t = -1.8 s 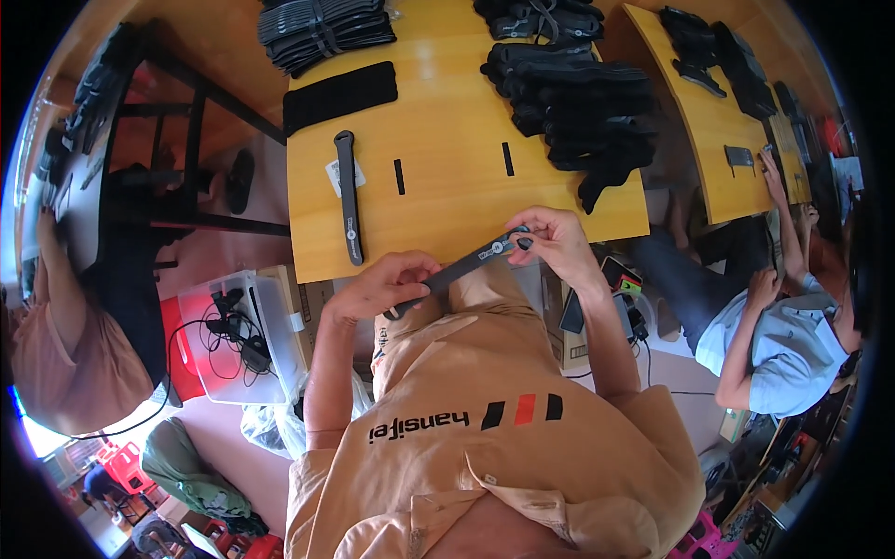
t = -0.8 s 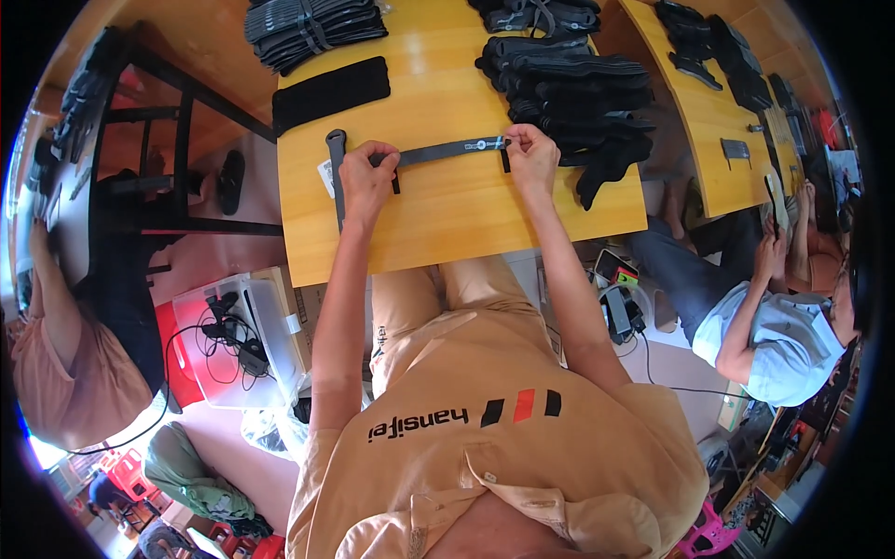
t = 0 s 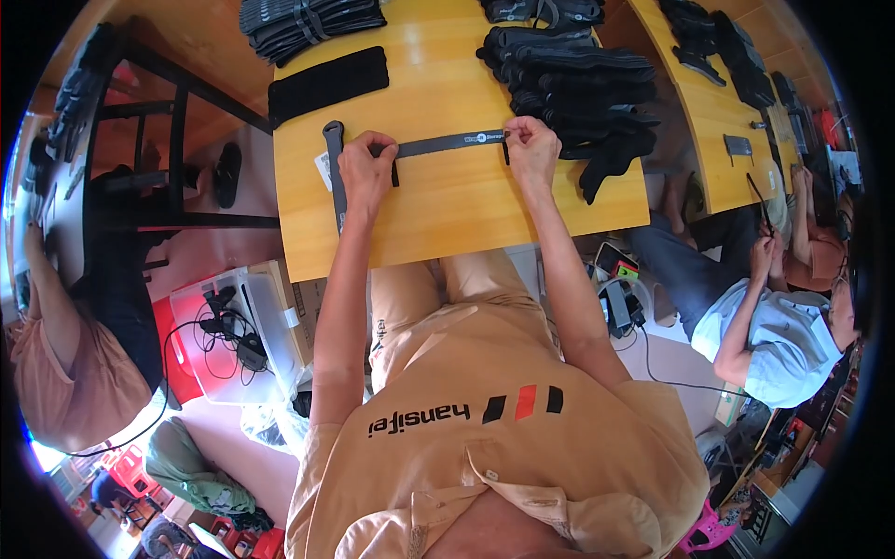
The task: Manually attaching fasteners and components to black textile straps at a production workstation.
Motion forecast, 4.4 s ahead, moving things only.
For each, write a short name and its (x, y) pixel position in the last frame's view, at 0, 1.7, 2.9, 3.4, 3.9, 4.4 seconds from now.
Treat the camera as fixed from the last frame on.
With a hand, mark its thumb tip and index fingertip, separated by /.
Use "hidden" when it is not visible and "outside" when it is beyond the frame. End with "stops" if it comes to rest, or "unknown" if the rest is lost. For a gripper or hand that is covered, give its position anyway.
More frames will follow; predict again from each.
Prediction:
left hand: (391, 147)/(388, 146) (364, 158)/(366, 139) (425, 190)/(404, 151) (479, 257)/(485, 226) (490, 277)/(490, 250) (354, 227)/(327, 216)
right hand: (512, 132)/(510, 127) (516, 132)/(511, 127) (488, 182)/(498, 143) (475, 246)/(452, 182) (469, 265)/(438, 200) (460, 238)/(446, 218)

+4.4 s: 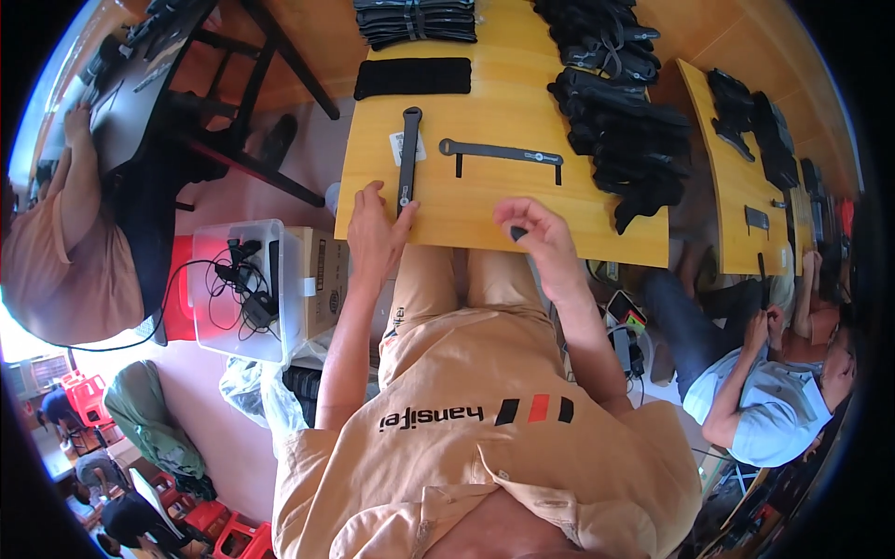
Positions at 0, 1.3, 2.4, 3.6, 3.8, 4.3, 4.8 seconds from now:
stack of grey straps: (408, 165) (402, 195) (401, 184) (419, 187) (417, 191) (425, 191) (429, 193)
left hand: (408, 204)/(385, 188) (442, 224)/(444, 216) (465, 232)/(454, 219) (467, 239)/(464, 224) (461, 236)/(461, 222) (466, 238)/(464, 228) (473, 243)/(467, 234)
right hand: (509, 228)/(500, 209) (471, 242)/(465, 223) (479, 239)/(475, 226) (498, 239)/(491, 232) (504, 243)/(495, 233) (484, 261)/(484, 243) (490, 261)/(486, 245)

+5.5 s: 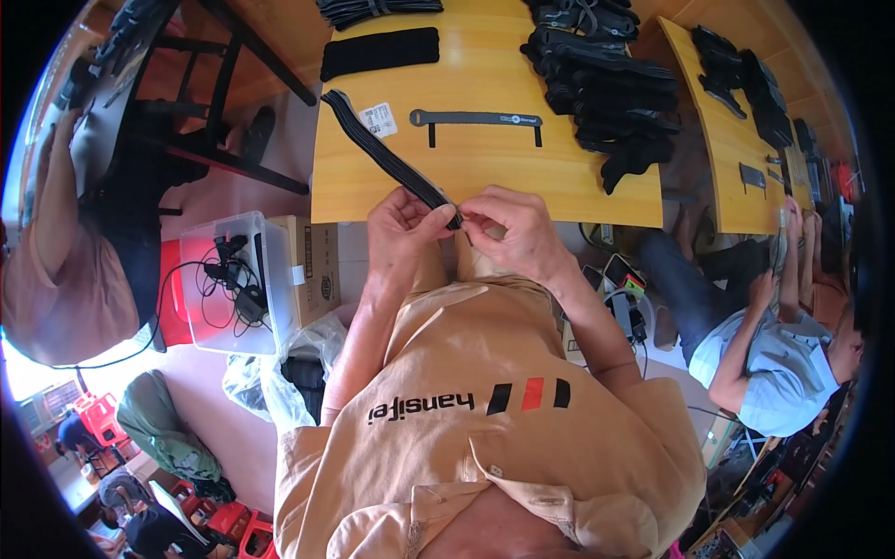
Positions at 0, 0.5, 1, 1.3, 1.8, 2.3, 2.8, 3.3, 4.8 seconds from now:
stack of grey straps: (389, 161) (392, 162) (426, 164) (441, 172) (430, 171) (459, 206) (492, 202) (473, 203) (337, 187)
left hand: (447, 205)/(439, 194) (451, 208)/(446, 197) (456, 218)/(457, 200) (458, 237)/(462, 215) (454, 238)/(460, 212) (461, 285)/(477, 249) (466, 273)/(487, 251) (454, 241)/(473, 220) (345, 211)/(357, 198)
right hand: (472, 223)/(466, 211) (476, 214)/(472, 207) (467, 227)/(459, 227) (465, 243)/(458, 245) (465, 256)/(469, 244) (477, 274)/(476, 282) (489, 260)/(502, 278) (484, 231)/(484, 230) (690, 5)/(678, 2)

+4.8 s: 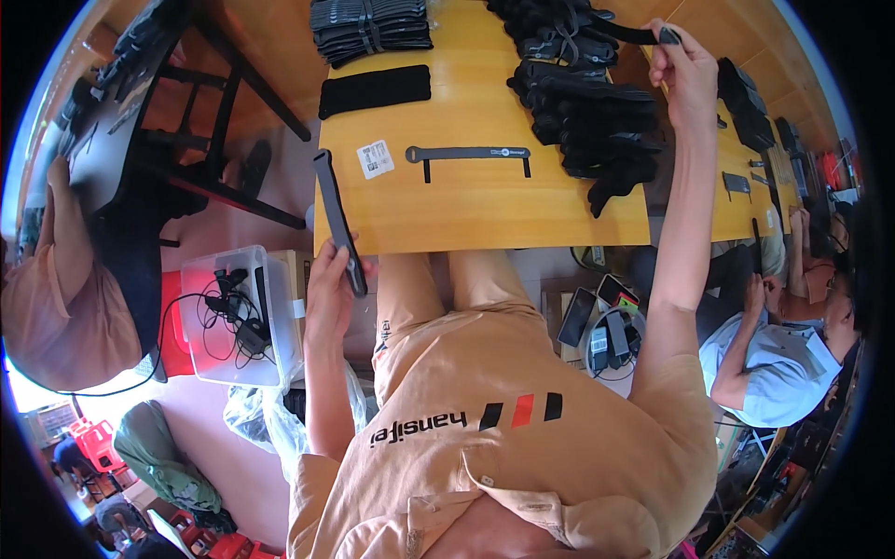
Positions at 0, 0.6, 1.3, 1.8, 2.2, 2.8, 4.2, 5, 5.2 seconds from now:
stack of grey straps: (338, 224) (360, 192) (356, 182) stops
grey strap with white logo: (625, 34) (552, 196) (446, 201) (476, 206) (476, 203) (468, 169) stops
left hand: (348, 247)/(358, 233) (368, 213)/(343, 195) (426, 229)/(422, 230) (438, 221)/(428, 218) (427, 217)/(422, 214) (416, 168)/(417, 168) (411, 163)/(408, 166) stops
right hand: (663, 30)/(651, 28) (590, 188)/(575, 171) (529, 212)/(529, 210) (526, 216)/(510, 175) (537, 198)/(530, 192) (533, 167)/(529, 163) (535, 168)/(536, 159) stops

